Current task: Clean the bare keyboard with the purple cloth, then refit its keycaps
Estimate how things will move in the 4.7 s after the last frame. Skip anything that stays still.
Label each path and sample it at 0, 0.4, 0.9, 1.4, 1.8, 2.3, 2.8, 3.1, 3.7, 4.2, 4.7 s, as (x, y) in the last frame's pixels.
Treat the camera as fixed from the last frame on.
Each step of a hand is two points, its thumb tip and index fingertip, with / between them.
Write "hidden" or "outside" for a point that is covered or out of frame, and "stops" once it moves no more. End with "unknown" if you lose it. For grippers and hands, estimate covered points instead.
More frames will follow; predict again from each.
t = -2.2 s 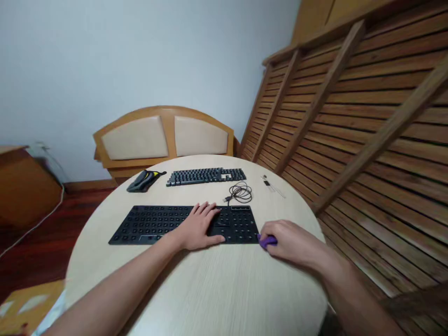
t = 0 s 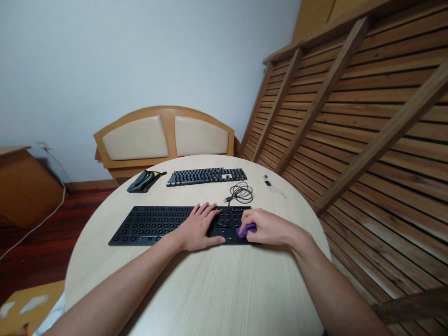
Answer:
purple cloth: (246, 230) (257, 222) (245, 226) (263, 219) (262, 222) (264, 216) (264, 224) (264, 227) (244, 223) (258, 218) (238, 217)
right hand: (251, 235)/(239, 239) (259, 227)/(252, 232) (246, 231)/(237, 231) (262, 225)/(257, 227) (262, 229)/(255, 231) (262, 221)/(256, 222) (265, 233)/(258, 232) (266, 236)/(266, 240) (243, 227)/(234, 225) (259, 224)/(252, 225) (242, 219)/(232, 219)

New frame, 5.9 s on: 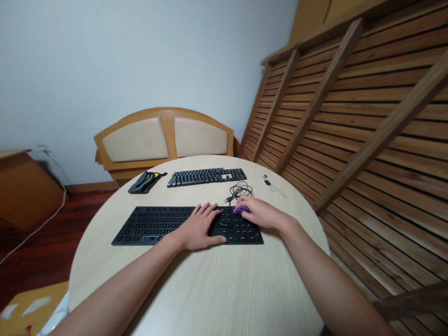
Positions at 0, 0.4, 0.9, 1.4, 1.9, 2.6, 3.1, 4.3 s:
purple cloth: (242, 210) (262, 208) (262, 207) (260, 211) (258, 212) (240, 210) (257, 206) (239, 213)
right hand: (241, 212)/(235, 214) (259, 213)/(256, 214) (257, 211)/(252, 213) (261, 217)/(254, 216) (259, 217)/(254, 219) (242, 211)/(230, 209) (257, 210)/(248, 207) (240, 214)/(231, 213)

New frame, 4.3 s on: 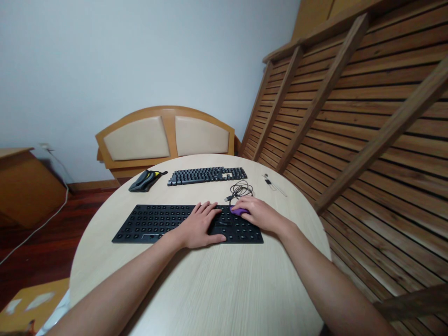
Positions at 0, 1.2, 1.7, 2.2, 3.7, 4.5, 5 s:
purple cloth: (239, 212) (239, 207) (256, 205) (257, 207) (263, 225) (240, 230) (239, 243)
right hand: (240, 213)/(231, 212) (239, 209)/(230, 206) (254, 209)/(245, 205) (257, 213)/(250, 210) (265, 235)/(256, 234) (241, 233)/(231, 231) (241, 248)/(233, 247)

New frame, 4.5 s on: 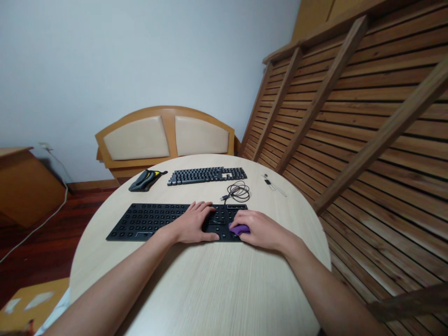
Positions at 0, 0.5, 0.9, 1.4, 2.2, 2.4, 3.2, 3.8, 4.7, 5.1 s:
purple cloth: (240, 230) (239, 243) (227, 206) (226, 219) (235, 245) (252, 246) (234, 229) (236, 222) stops
right hand: (241, 232)/(230, 230) (241, 247)/(233, 246) (229, 207)/(226, 207) (225, 215)/(226, 214) (238, 248)/(235, 249) (254, 247)/(250, 252) (239, 232)/(227, 233) (235, 227)/(226, 223) (231, 224)/(235, 225) (236, 223)/(231, 222)

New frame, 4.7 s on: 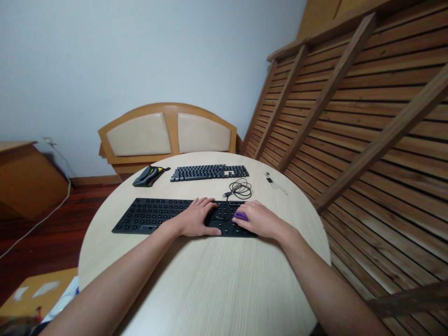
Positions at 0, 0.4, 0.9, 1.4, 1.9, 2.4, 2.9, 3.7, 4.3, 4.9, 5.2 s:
purple cloth: (240, 217) (239, 215) (239, 216) (244, 218) (257, 211) (260, 213) (256, 206) (247, 209) (247, 199) (252, 194) (240, 203)
right hand: (233, 220)/(237, 221) (238, 219)/(234, 218) (236, 219)/(230, 217) (245, 223)/(238, 221) (259, 216)/(252, 215) (260, 219)/(256, 218) (255, 210)/(248, 208) (249, 212)/(238, 210) (249, 201)/(239, 196) (248, 195)/(246, 193) (238, 206)/(235, 204)

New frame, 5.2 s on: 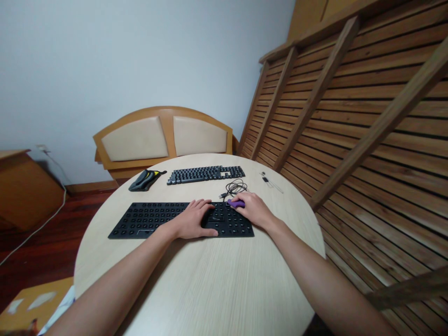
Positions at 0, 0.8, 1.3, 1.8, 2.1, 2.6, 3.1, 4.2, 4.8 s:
purple cloth: (236, 203) (237, 208) (236, 208) (235, 205) (237, 206) (234, 209) (227, 212) (223, 213) (227, 210)
left hand: (218, 236)/(216, 209) (218, 236)/(216, 209) (218, 235)/(216, 209) (218, 236)/(216, 209) (218, 235)/(216, 209) (227, 216)/(223, 206) (225, 206)/(223, 209) (225, 207)/(222, 207) (219, 204)/(222, 202)
right hand: (235, 207)/(232, 205) (235, 202)/(231, 196) (235, 198)/(233, 200) (235, 199)/(229, 200) (241, 211)/(230, 201) (233, 206)/(232, 209) (231, 199)/(228, 188) (229, 209)/(225, 200) (227, 206)/(230, 193)

